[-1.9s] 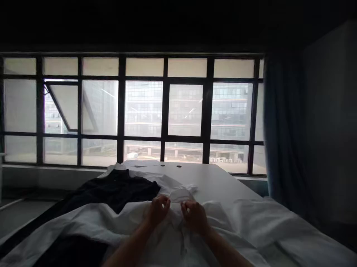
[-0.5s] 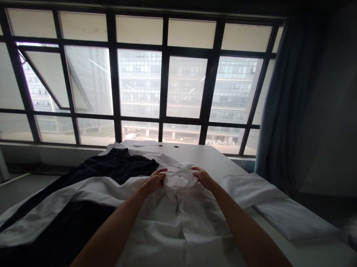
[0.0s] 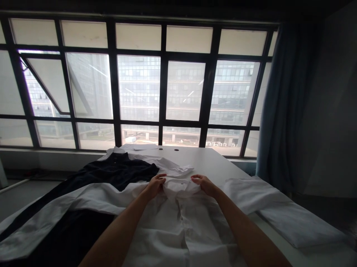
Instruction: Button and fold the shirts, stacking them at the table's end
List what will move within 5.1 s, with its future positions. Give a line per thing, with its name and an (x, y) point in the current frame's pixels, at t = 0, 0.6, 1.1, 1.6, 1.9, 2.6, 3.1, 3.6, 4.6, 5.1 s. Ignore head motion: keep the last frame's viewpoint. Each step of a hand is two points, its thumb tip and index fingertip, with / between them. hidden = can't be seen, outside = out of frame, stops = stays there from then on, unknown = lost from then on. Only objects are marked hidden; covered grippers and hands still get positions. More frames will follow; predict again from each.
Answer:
white long-sleeved button shirt: (180, 230) (179, 232) (180, 234) (180, 235) (179, 234) (179, 236) (179, 238) (180, 236) (183, 235) (183, 233)
left hand: (167, 178)/(166, 175) (169, 180)/(168, 181) (167, 187)/(170, 176) (170, 184)/(170, 172) (171, 184)/(170, 175) (170, 176)/(169, 172) (168, 181)/(174, 183) (164, 179)/(172, 178) (185, 190)/(183, 193) (184, 195)/(183, 194)
right hand: (190, 178)/(190, 178) (195, 176)/(193, 172) (196, 175)/(195, 173) (195, 177)/(191, 171) (175, 183)/(177, 188) (177, 193)/(176, 192) (179, 193)/(176, 190) (175, 194)/(180, 193) (194, 183)/(190, 175) (195, 183)/(194, 178)

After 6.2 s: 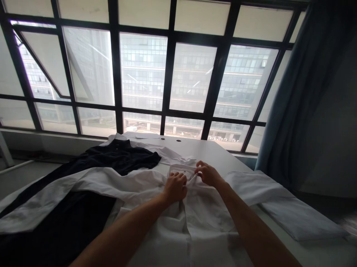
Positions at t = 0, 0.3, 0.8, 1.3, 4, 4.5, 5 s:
white long-sleeved button shirt: (183, 220) (184, 221) (182, 215) (177, 209) (182, 217) stops
left hand: (184, 187)/(185, 185) (183, 187)/(184, 184) (181, 176)/(179, 163) (153, 170)/(152, 169) (165, 174)/(169, 163) (165, 187)/(167, 182) (161, 177)/(162, 180)
right hand: (199, 174)/(195, 175) (199, 173)/(194, 173) (199, 169)/(196, 162) (206, 175)/(206, 174) (200, 186)/(195, 187) (200, 192)/(201, 191) (201, 196)/(197, 188)

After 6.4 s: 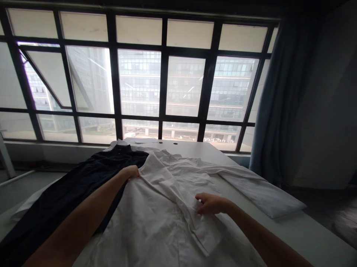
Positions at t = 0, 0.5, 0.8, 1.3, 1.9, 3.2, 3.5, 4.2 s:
white long-sleeved button shirt: (170, 209) (174, 207) (175, 205) (175, 203) (174, 200) (174, 198) (174, 198) (173, 194)
left hand: (139, 175)/(138, 174) (146, 175)/(144, 171) (161, 172)/(158, 168) (183, 182)/(182, 182) (166, 170)/(162, 164) (152, 166)/(151, 163) (154, 173)/(153, 168) (154, 176)/(154, 171)
right hand: (201, 211)/(196, 207) (212, 210)/(209, 202) (189, 218)/(183, 199) (185, 227)/(178, 204) (185, 213)/(183, 196) (185, 213)/(183, 197) (187, 201)/(185, 193) (228, 154)/(224, 155)

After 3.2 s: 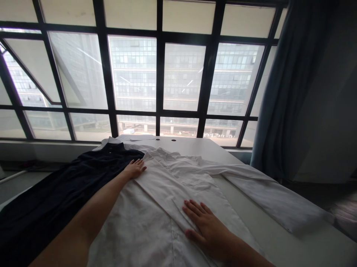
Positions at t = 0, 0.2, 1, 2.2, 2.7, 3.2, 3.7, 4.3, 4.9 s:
white long-sleeved button shirt: (170, 206) (171, 206) (170, 199) (165, 220) (163, 213) (163, 196) (160, 200) (158, 197) (160, 197)
left hand: (146, 167)/(146, 163) (148, 176)/(147, 169) (147, 180)/(148, 173) unknown
right hand: (183, 233)/(181, 208) (186, 215)/(183, 202) (233, 153)/(228, 154) (181, 221)/(175, 221) (167, 205)/(164, 193) (184, 165)/(186, 159) (184, 158)/(189, 156) (181, 158)/(185, 155) (165, 175)/(170, 168)

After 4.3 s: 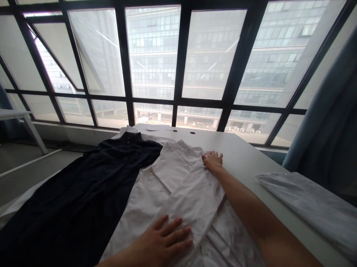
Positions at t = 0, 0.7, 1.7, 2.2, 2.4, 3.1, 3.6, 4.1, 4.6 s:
white long-sleeved button shirt: (180, 200) (184, 203) (196, 226) (216, 236) (217, 237) (198, 236) (200, 245) (201, 247) outside
left hand: outside/(196, 244) (178, 266)/(187, 224) (122, 233)/(105, 241) (192, 259)/(185, 266) (198, 257)/(190, 260) outside outside outside outside
right hand: (204, 155)/(209, 152) (188, 175)/(192, 166) (262, 229)/(260, 225) (270, 240)/(252, 217) (277, 251)/(251, 227) outside/(197, 236) outside outside/(195, 246) (220, 266)/(212, 232)

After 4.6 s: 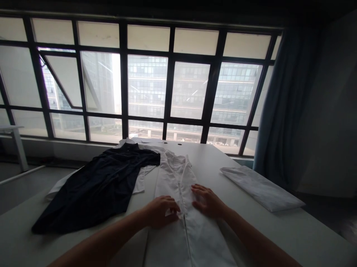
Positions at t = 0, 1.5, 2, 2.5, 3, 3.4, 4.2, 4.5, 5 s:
white long-sleeved button shirt: (181, 202) (180, 205) (181, 203) (180, 197) (181, 197) (176, 204) (177, 196) (178, 198) (175, 193)
left hand: (179, 222)/(182, 214) (185, 219)/(190, 205) (184, 216)/(189, 203) (184, 215)/(189, 202) (183, 212)/(188, 197) (168, 175)/(168, 170) unknown
right hand: (192, 203)/(189, 192) (184, 181)/(183, 175) (186, 165)/(186, 164) (188, 163)/(189, 165) (187, 164)/(188, 163) (163, 202)/(161, 185) (183, 172)/(183, 171) (189, 166)/(191, 165) (190, 147)/(191, 146)

